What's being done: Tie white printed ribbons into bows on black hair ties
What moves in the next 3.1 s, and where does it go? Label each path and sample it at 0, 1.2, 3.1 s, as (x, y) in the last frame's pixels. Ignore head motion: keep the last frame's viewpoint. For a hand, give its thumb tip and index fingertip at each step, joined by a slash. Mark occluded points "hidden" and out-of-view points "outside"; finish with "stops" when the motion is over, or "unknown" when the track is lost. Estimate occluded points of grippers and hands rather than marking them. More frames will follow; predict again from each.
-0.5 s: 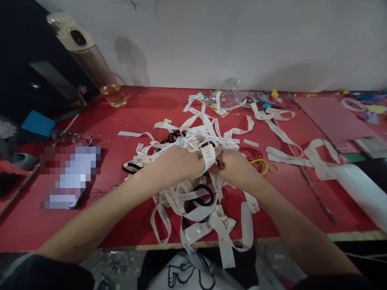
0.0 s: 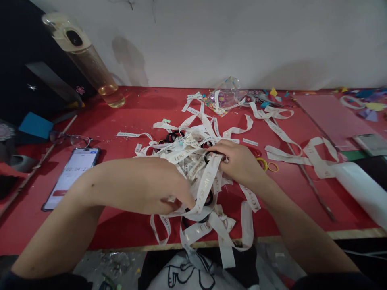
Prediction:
white ribbon with gold lettering: (207, 182) (219, 173) (209, 188)
black hair tie: (209, 157) (222, 144) (212, 162)
left hand: (174, 199)/(173, 216) (182, 190)/(183, 215) (188, 166)/(183, 173)
right hand: (217, 156)/(205, 152) (229, 139)/(220, 131) (213, 154)/(204, 152)

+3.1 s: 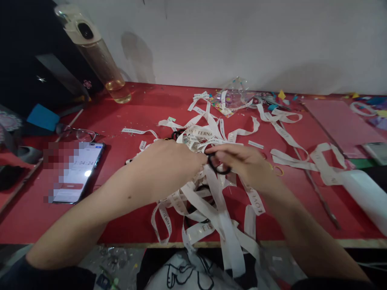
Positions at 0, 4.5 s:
white ribbon with gold lettering: (214, 189) (204, 158)
left hand: (194, 166)/(188, 173) (240, 151)/(239, 204)
right hand: (220, 155)/(210, 152) (208, 168)/(204, 158)

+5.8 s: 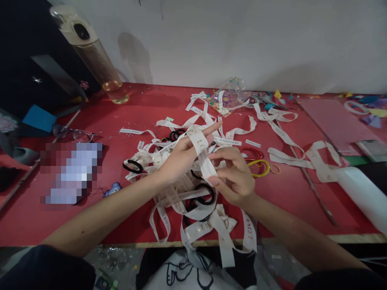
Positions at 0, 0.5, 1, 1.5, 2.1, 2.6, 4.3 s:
white ribbon with gold lettering: (203, 153) (208, 157) (216, 167) (218, 165) (204, 150) (206, 163) (213, 178)
left hand: (216, 136)/(223, 130) (226, 149)/(236, 140) (214, 166)/(221, 170) (214, 184)/(216, 192) (217, 129)/(242, 140) (241, 155)/(232, 190) (257, 194)/(272, 187)
right hand: (210, 177)/(207, 180) (222, 176)/(214, 182) (233, 185)/(209, 176) (228, 161)/(214, 147) (217, 161)/(216, 159) (221, 150)/(217, 147) unknown

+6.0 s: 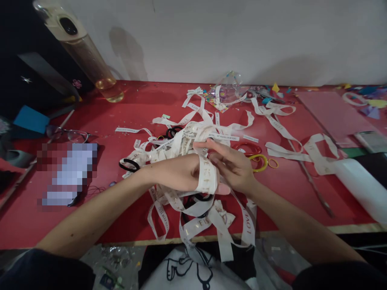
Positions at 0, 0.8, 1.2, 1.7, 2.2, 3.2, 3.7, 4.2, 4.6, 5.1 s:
white ribbon with gold lettering: (207, 175) (204, 172) (194, 147) (196, 153) (203, 160) (206, 155) (207, 158) (208, 160) (213, 160) (215, 158)
left hand: (228, 196)/(212, 191) (240, 185)/(221, 203) (208, 133)/(225, 151) (222, 146)/(229, 129) (234, 155)/(236, 131) (205, 165)/(218, 145) (201, 163)/(213, 151) (203, 164)/(217, 147) (200, 161)/(207, 154) (200, 163)/(211, 161)
right hand: (213, 163)/(201, 144) (206, 173)/(197, 162) (208, 156)/(206, 154) (196, 189)/(185, 176) (196, 205)/(183, 181) (201, 172)/(205, 164) (203, 174)/(207, 157) (205, 170)/(211, 161) (223, 163)/(216, 156) (231, 148)/(226, 160)

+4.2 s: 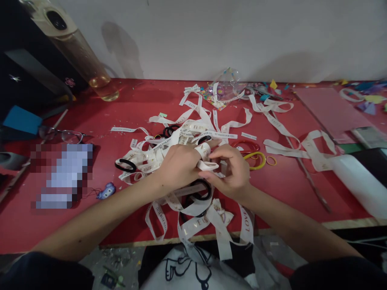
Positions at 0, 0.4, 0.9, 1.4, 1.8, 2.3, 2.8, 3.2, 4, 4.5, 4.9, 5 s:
white ribbon with gold lettering: (206, 159) (210, 158) (213, 156) (218, 166) (216, 168) (199, 155) (202, 159) (201, 154) (189, 137) (179, 146) stops
left hand: (201, 163)/(215, 145) (197, 160)/(205, 153) (198, 162)/(209, 159) (199, 161)/(218, 151) (193, 162)/(194, 164) (188, 160)/(190, 161) (202, 160)/(198, 163) (226, 156)/(225, 157) (188, 106)/(213, 117) (171, 120)/(197, 123) (179, 126)/(201, 130) (174, 124)/(198, 128)
right hand: (202, 169)/(208, 160) (221, 161)/(214, 154) (228, 146)/(223, 158) (254, 140)/(240, 130) (254, 133)/(220, 149) (198, 163)/(202, 165) (210, 157)/(209, 160) (215, 153)/(215, 157) (209, 158)/(206, 144) (197, 159)/(196, 160) stops

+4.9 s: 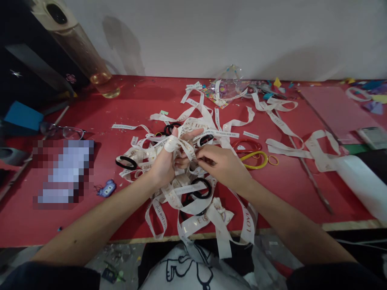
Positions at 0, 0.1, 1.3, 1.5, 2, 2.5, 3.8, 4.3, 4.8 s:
white ribbon with gold lettering: (180, 147) (179, 146) (188, 156) (188, 157) (189, 158) (187, 153) (190, 158) stops
black hair tie: hidden hidden (193, 171) (192, 172) (195, 173) (202, 170) (201, 172) (204, 166) (205, 161)
left hand: (180, 124)/(202, 128) (175, 121)/(200, 126) (199, 141)/(206, 146) (199, 142)/(205, 147) (204, 147)/(210, 148) (197, 140)/(207, 143) (202, 150)/(210, 147) (202, 151)/(212, 150) (202, 150)/(213, 146)
right hand: (199, 159)/(197, 163) (199, 158)/(198, 161) (198, 169)/(200, 161) (195, 171)/(198, 162) (194, 171)/(199, 164) (203, 163)/(203, 151) (199, 161)/(201, 156) (204, 155)/(207, 153) (208, 152)/(210, 154)

